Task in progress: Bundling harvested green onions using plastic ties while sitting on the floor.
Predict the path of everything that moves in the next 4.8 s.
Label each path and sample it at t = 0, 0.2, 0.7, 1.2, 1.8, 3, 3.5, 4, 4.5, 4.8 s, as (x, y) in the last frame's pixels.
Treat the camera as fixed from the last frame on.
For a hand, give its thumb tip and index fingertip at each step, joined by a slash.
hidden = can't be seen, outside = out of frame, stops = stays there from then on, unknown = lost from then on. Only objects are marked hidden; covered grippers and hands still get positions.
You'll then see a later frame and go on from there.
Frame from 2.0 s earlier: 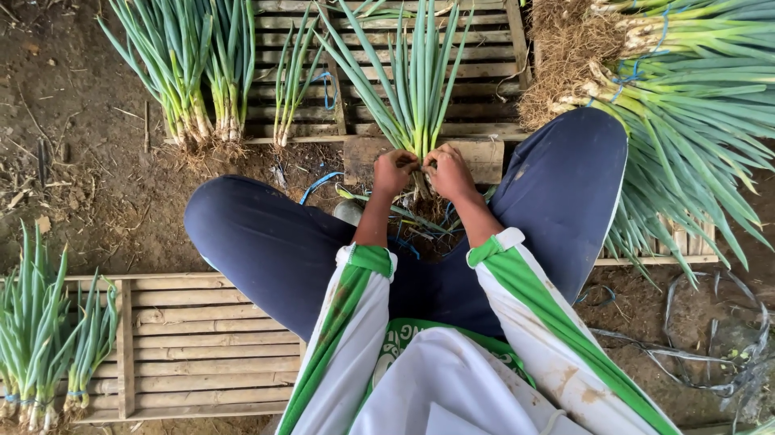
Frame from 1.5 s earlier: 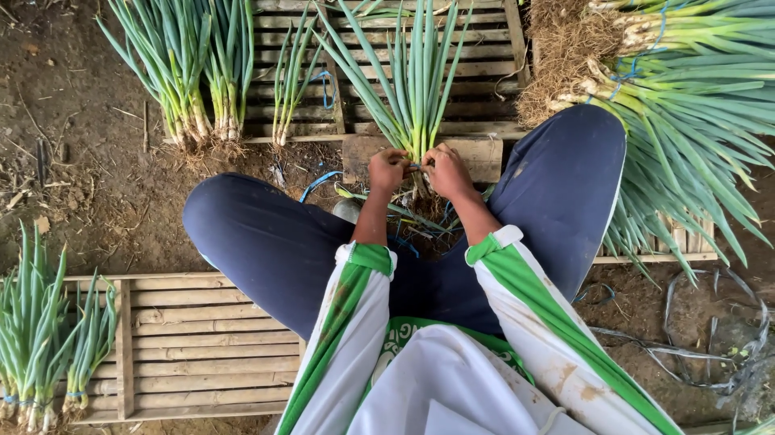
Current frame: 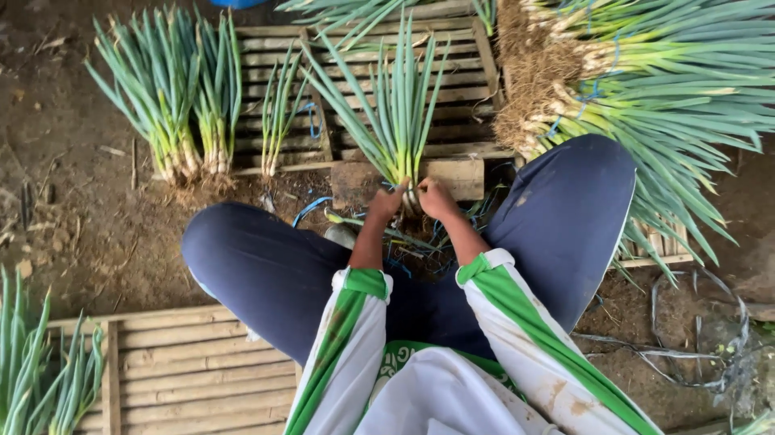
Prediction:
green onion bunch with blue tie: (397, 124) (407, 125) (411, 130) (540, 32) outside outside outside outside outside (726, 124)
left hand: (406, 179)/(387, 192) (431, 179)/(397, 184) (429, 185)/(398, 178) (449, 180)/(436, 115) (468, 157)/(457, 127) (452, 150)/(439, 104) (463, 161)/(459, 123) (444, 154)/(429, 147) (571, 88)/(575, 46) (580, 104)/(588, 85)
right hand: (421, 190)/(421, 191) (424, 177)/(433, 178) (443, 170)/(449, 177) (438, 74)/(458, 65) (461, 47)/(471, 13) (411, 44)/(461, 17) (436, 66)/(473, 33) (430, 157)/(445, 119) (432, 105)/(438, 108) (447, 95)/(448, 87)

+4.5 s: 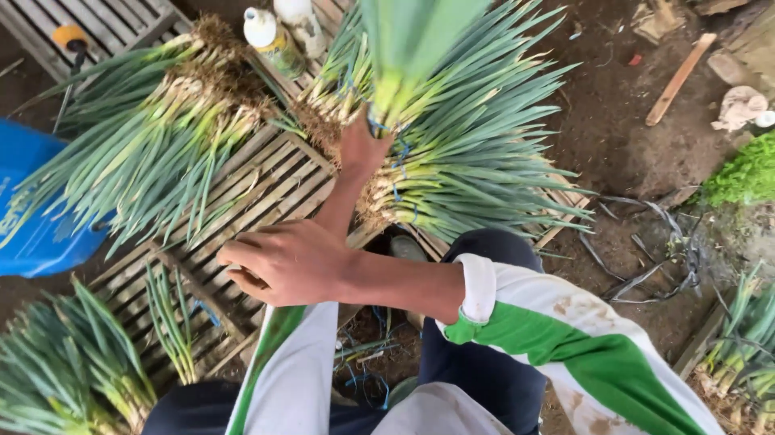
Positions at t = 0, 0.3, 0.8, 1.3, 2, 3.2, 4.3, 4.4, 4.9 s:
green onion bunch with blue tie: (406, 54) (481, 120) (457, 130) hidden hidden hidden hidden hidden hidden
blue plastic tie: (208, 313) (208, 313) (208, 313) (208, 313) hidden (161, 239) (223, 247) (222, 248) (223, 255)
left hand: (388, 134)/(370, 105) (407, 138)/(402, 122) (326, 169)/(320, 149) (61, 307)/(51, 284) (86, 312)/(58, 298) (127, 287)/(96, 271) (213, 260)/(205, 245) (211, 257)/(209, 247) (208, 270)/(211, 262)
right hand: (235, 262)/(243, 261) (247, 244)/(243, 238) (252, 195)/(243, 192) (269, 164)/(273, 168) (222, 284)/(225, 280) (198, 233)/(195, 235) (245, 249)/(228, 240) (243, 249)/(226, 239) (229, 259)/(223, 247)

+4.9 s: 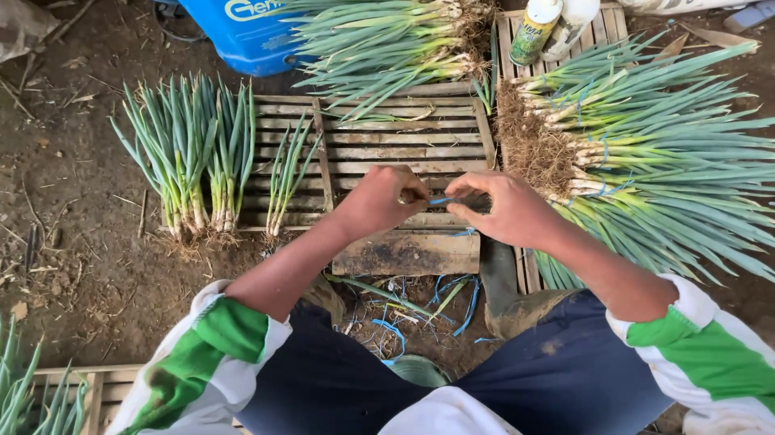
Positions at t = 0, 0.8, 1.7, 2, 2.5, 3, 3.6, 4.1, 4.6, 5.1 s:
blue plastic tie: (440, 201) (445, 205) (443, 200) (426, 189) (410, 179) (403, 170) (403, 165) (403, 164) (379, 209) (435, 202)
left hand: (421, 205)/(425, 199) (420, 210)/(423, 205) (390, 186)/(390, 186) (366, 169)/(366, 169) (336, 155)/(337, 156) (311, 143)/(316, 144) (297, 135)/(299, 135) (288, 137)/(290, 135) (390, 183)/(393, 183) (414, 184)/(417, 183)
right hand: (457, 211)/(451, 196) (468, 204)/(466, 207) (478, 206)/(474, 207) (482, 206)/(479, 207) (487, 198)/(486, 197) (500, 194)/(494, 196) (509, 190)/(501, 192) (523, 184)/(513, 186) (463, 198)/(464, 181) (446, 216)/(444, 204)

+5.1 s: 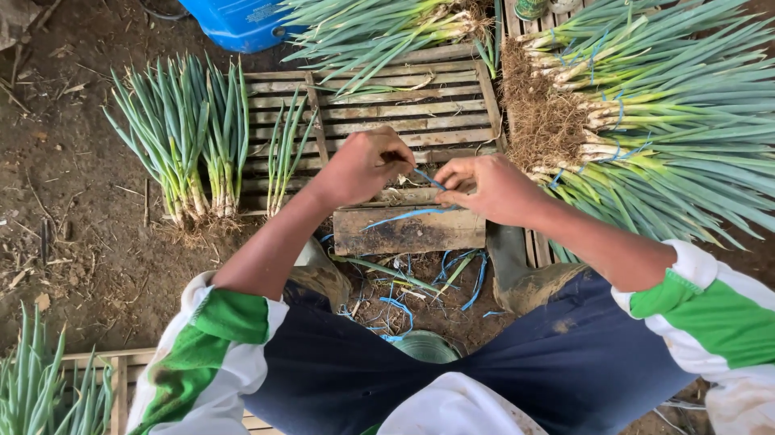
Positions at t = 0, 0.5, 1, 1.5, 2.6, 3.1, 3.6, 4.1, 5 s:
blue plastic tie: (431, 182) (429, 161) (418, 166) (457, 193) (437, 188) (428, 182) (419, 174) (417, 166) (455, 183)
left hand: (408, 164)/(412, 163) (369, 140)/(372, 139) (364, 148)/(375, 133) (447, 191)/(442, 176) (412, 189)/(412, 188) (391, 176)/(391, 175) (367, 166)/(369, 163) (355, 161)/(354, 156) (291, 191)/(274, 172)
right hand: (443, 197)/(441, 185) (462, 177)/(455, 172) (458, 173)/(456, 170) (452, 190)/(453, 186) (465, 189)/(459, 191) (469, 190)/(466, 191) (474, 184)/(472, 187) (492, 173)/(490, 175) (503, 177)/(499, 175)

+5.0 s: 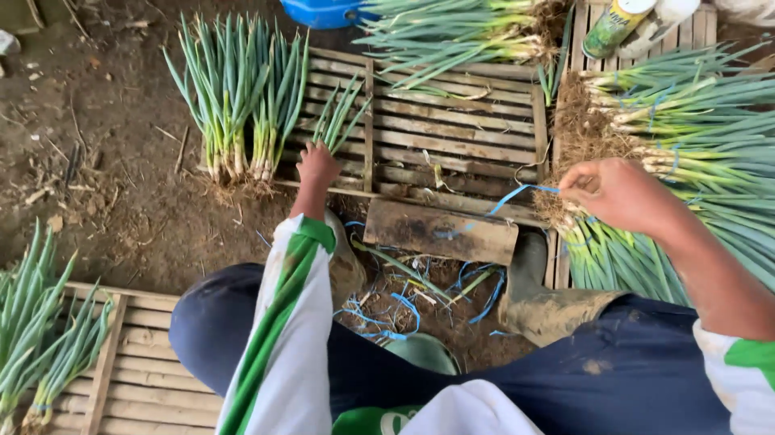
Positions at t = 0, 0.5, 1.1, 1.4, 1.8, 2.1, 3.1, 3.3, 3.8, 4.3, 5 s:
blue plastic tie: (515, 193) (497, 185) (488, 179) (474, 179) (495, 174) (493, 166) (488, 156) (495, 151) (433, 172) (397, 184) (384, 217)
thin bunch of green onions: (335, 123) (328, 123) (266, 82) hidden hidden hidden hidden hidden hidden hidden hidden
thick bunch of green onions: (276, 109) (276, 109) (277, 87) (277, 90) (276, 86) (278, 83) (443, 45) (508, 66) (491, 116) (471, 137) (452, 144)
left hand: (332, 166)/(319, 143) (321, 179)/(310, 167) (283, 147)/(267, 135) (278, 151)/(250, 137) (273, 158)/(254, 134) (299, 147)/(274, 132) (456, 124)/(415, 71) (495, 187)/(465, 106) (476, 221)/(461, 190) (458, 234)/(449, 195) (452, 230)/(439, 204)
right hand: (569, 198)/(564, 194) (564, 195)/(561, 192) (554, 174)/(549, 172) (557, 172)/(550, 173) (552, 169)/(548, 169) (542, 168)/(541, 170) (542, 158)/(536, 161) (538, 159)/(532, 158) (484, 202)/(478, 200) (446, 215)/(442, 211) (474, 206)/(467, 196)

